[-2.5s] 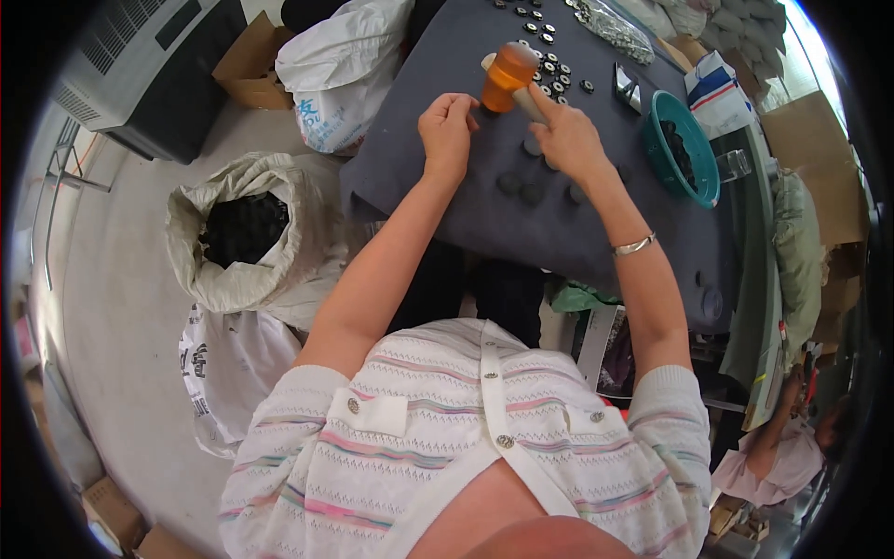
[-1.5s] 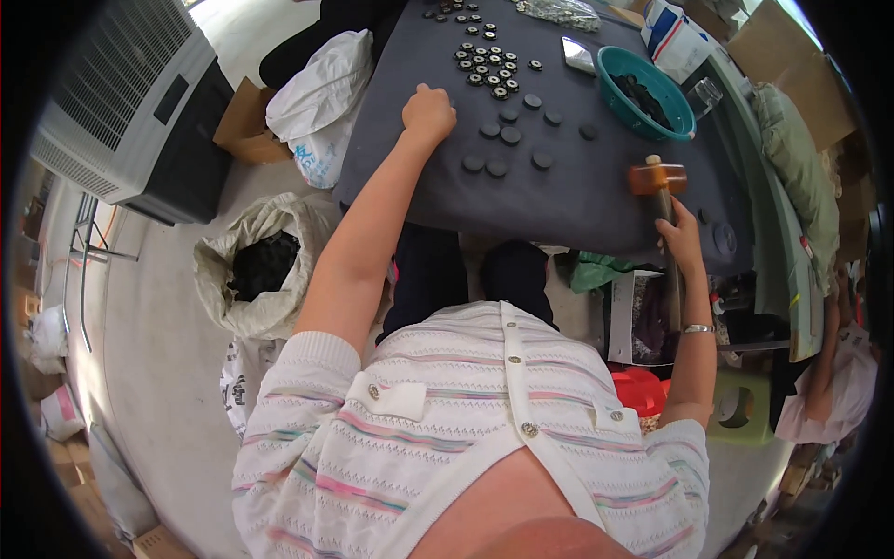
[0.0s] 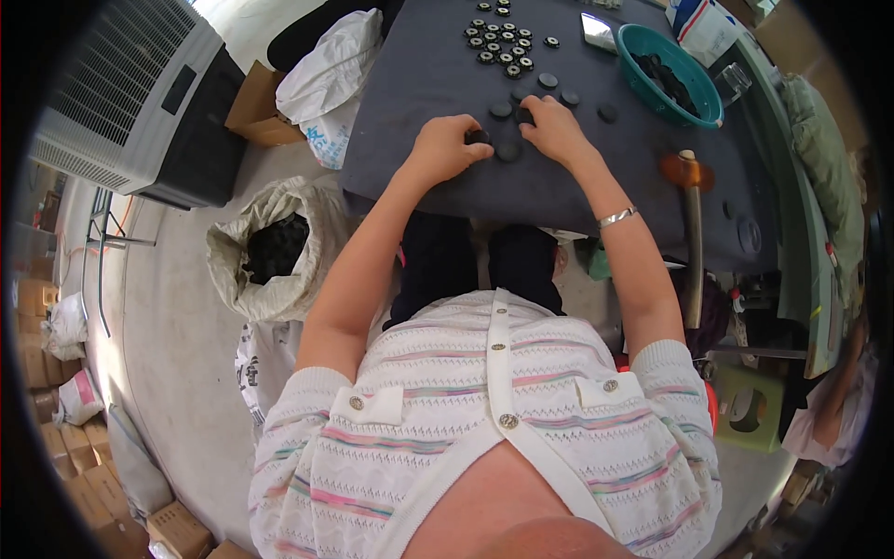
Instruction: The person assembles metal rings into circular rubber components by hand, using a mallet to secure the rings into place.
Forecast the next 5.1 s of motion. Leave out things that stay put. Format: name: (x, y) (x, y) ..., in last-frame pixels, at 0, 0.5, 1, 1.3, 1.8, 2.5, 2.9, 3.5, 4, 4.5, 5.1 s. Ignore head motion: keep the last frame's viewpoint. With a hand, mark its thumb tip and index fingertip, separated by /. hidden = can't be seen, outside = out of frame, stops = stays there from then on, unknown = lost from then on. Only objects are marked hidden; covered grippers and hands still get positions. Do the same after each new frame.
black rubber disc: (476, 138) (474, 122) (478, 118) (481, 117) (484, 114) hidden hidden (477, 135) hidden hidden hidden
black rubber disc: (500, 109) (500, 109) (500, 107) (508, 107) (495, 86) hidden hidden (476, 112) hidden hidden hidden
black rubber disc: (524, 116) (565, 121) (571, 122) (574, 122) (579, 123) hidden hidden (564, 122) hidden hidden hidden
black rubber disc: (520, 94) (520, 94) (520, 94) (520, 94) (520, 94) (517, 93) (512, 100) (501, 116) hidden hidden hidden
black rubber disc: (608, 112) (608, 112) hidden hidden hidden (609, 114) (605, 110) (547, 93) hidden hidden hidden
left hand: (483, 151)/(479, 123) (475, 120)/(484, 106) (502, 111)/(494, 91) (498, 119)/(494, 106) (492, 98)/(498, 94) (526, 99)/(514, 87) (523, 109)/(512, 98) (475, 91)/(508, 86) (308, 172)/(328, 157) (250, 235)/(262, 228) (416, 129)/(422, 123)
right hand: (523, 125)/(522, 99) (575, 111)/(562, 104) (564, 98)/(579, 86) (564, 104)/(574, 92) (571, 105)/(564, 92) (606, 123)/(618, 102) (596, 119)/(600, 103) (549, 106)/(539, 82) (319, 194)/(300, 177) (361, 148)/(342, 123) (516, 146)/(522, 128)

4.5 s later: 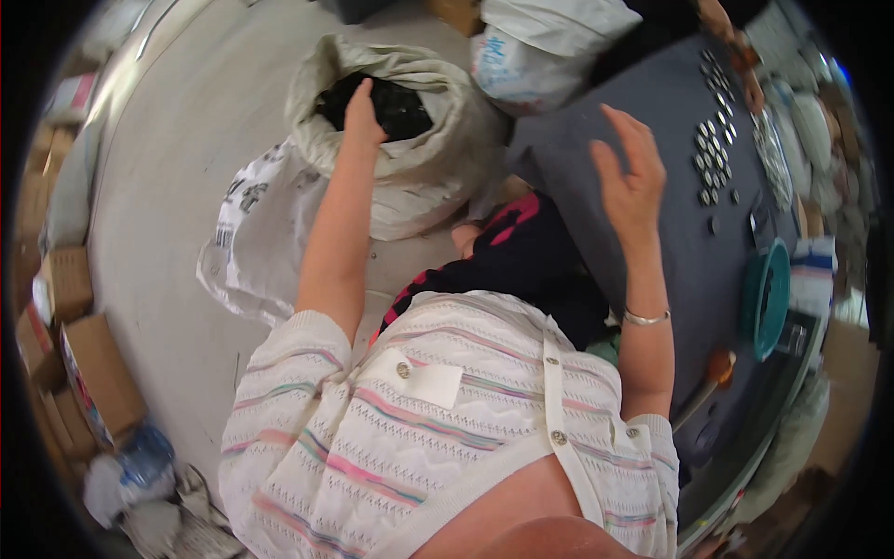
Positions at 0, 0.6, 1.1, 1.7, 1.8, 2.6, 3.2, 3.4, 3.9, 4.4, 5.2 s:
black rubber disc: (662, 249) (666, 248) (675, 254) (690, 265) (690, 274) (662, 288) (638, 263) (585, 207) (467, 111) hidden hidden
black rubber disc: (714, 225) (714, 225) (708, 222) (675, 250) (676, 258) (647, 270) (623, 249) (573, 198) (462, 110) hidden hidden
left hand: (373, 76)/(387, 80) (626, 166)/(632, 165) (635, 198)/(638, 196) (676, 254)/(681, 239) (679, 263)/(684, 248) (652, 263)/(649, 262) (628, 232)/(624, 246) (606, 205)/(609, 231) (471, 89)/(475, 90) (466, 61)/(452, 31) (686, 212)/(693, 181)
right hand: (596, 143)/(609, 111) (660, 246)/(674, 239) (702, 222)/(713, 214) (669, 266)/(690, 242) (667, 272)/(688, 250) (639, 282)/(667, 266) (622, 262)/(644, 241) (599, 257)/(611, 229) (637, 254)/(659, 231) (704, 238)/(718, 233) (673, 219)/(689, 199)

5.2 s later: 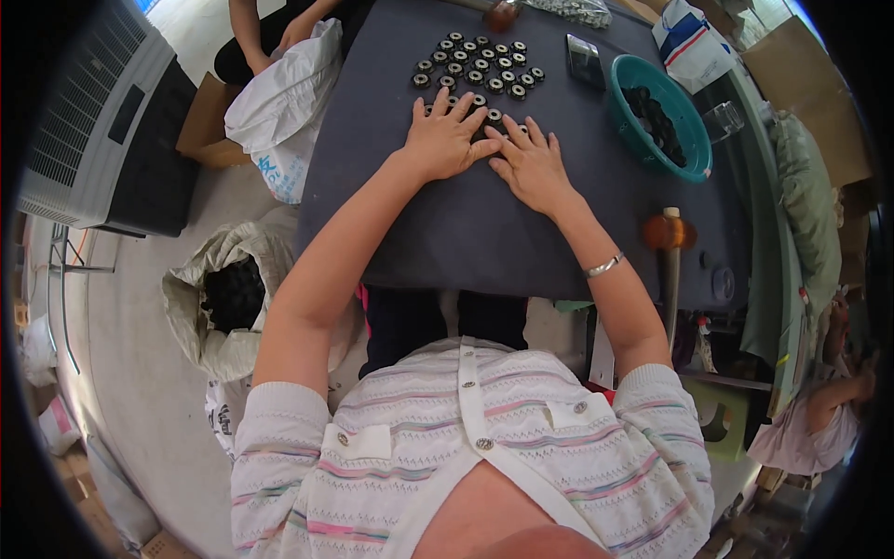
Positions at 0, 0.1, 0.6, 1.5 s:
black wheel with metal ring: (524, 129) (529, 141) (549, 176) (549, 176)
black wheel with metal ring: (506, 137) (511, 151) (530, 181) (530, 181)
left hand: (495, 145)/(482, 108) (497, 154)/(483, 113) (531, 188)/(538, 151) (524, 190)/(531, 167)
right hand: (491, 162)/(490, 127) (495, 179)/(496, 142) (633, 141)/(637, 124) (633, 136)/(631, 129)

